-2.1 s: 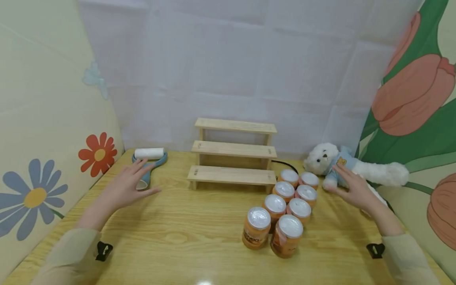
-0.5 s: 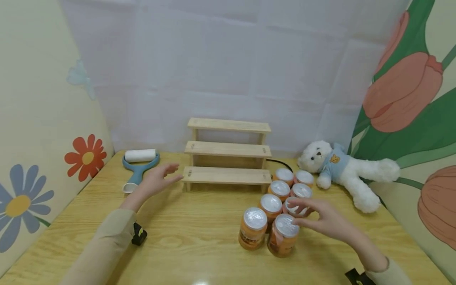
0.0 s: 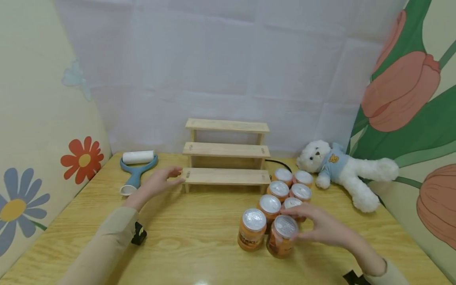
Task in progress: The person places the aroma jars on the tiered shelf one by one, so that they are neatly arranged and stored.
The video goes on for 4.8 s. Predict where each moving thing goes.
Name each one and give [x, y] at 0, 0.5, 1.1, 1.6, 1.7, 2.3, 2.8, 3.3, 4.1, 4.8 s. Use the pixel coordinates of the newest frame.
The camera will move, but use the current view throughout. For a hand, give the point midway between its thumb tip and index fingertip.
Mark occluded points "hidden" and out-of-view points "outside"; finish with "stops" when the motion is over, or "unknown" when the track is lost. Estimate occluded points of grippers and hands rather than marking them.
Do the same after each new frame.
orange aroma jar with silver lid: [282, 237] [281, 237] [281, 238] [279, 238] [279, 238] [280, 240] [278, 241] [287, 228] [283, 184] [265, 150]
right hand: [270, 223] [267, 224] [267, 227] [263, 225] [263, 227] [264, 228] [262, 232] [273, 215] [271, 171] [253, 138]

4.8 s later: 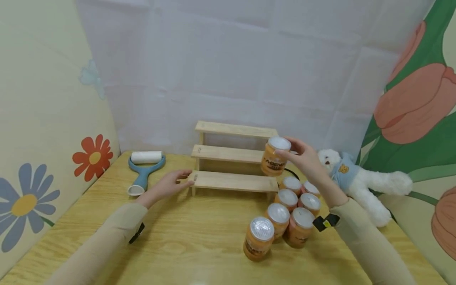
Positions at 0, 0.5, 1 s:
orange aroma jar with silver lid: [275, 157] [261, 140] [249, 126]
right hand: [263, 144] [248, 129] [236, 115]

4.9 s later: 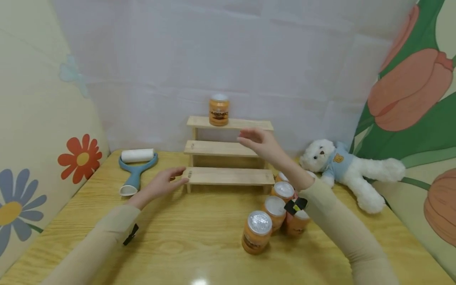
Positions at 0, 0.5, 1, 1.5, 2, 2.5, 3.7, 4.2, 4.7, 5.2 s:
orange aroma jar with silver lid: [256, 233] [256, 233] [256, 233] [256, 234] [245, 230] [242, 227] [241, 226] [251, 207] [263, 180] [263, 158]
right hand: [225, 135] [235, 163] [243, 200] [243, 219] [231, 217] [226, 213] [225, 215] [235, 196] [248, 168] [248, 146]

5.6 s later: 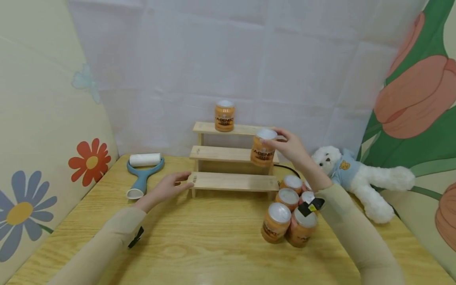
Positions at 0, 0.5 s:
orange aroma jar with silver lid: [264, 148] [263, 133]
right hand: [251, 135] [248, 121]

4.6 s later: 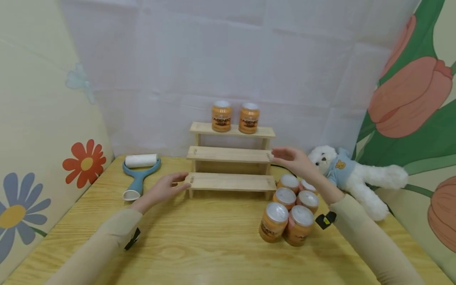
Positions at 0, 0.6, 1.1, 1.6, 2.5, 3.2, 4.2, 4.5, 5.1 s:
orange aroma jar with silver lid: [299, 226] [299, 226] [299, 226] [298, 226] [298, 226] [299, 227] [305, 234] [312, 223] [299, 201]
right hand: [256, 154] [273, 175] [279, 197] [284, 209] [281, 212] [282, 214] [290, 219] [297, 209] [285, 187]

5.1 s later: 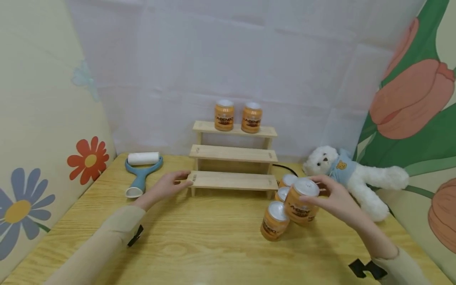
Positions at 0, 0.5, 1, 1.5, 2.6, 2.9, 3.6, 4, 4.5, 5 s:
orange aroma jar with silver lid: [301, 200] [282, 196] [261, 185] [241, 165] [217, 144] [214, 143] [211, 141] stops
right hand: [287, 187] [269, 184] [247, 173] [226, 153] [201, 134] [199, 133] [197, 130] [193, 133] [195, 130] [198, 129]

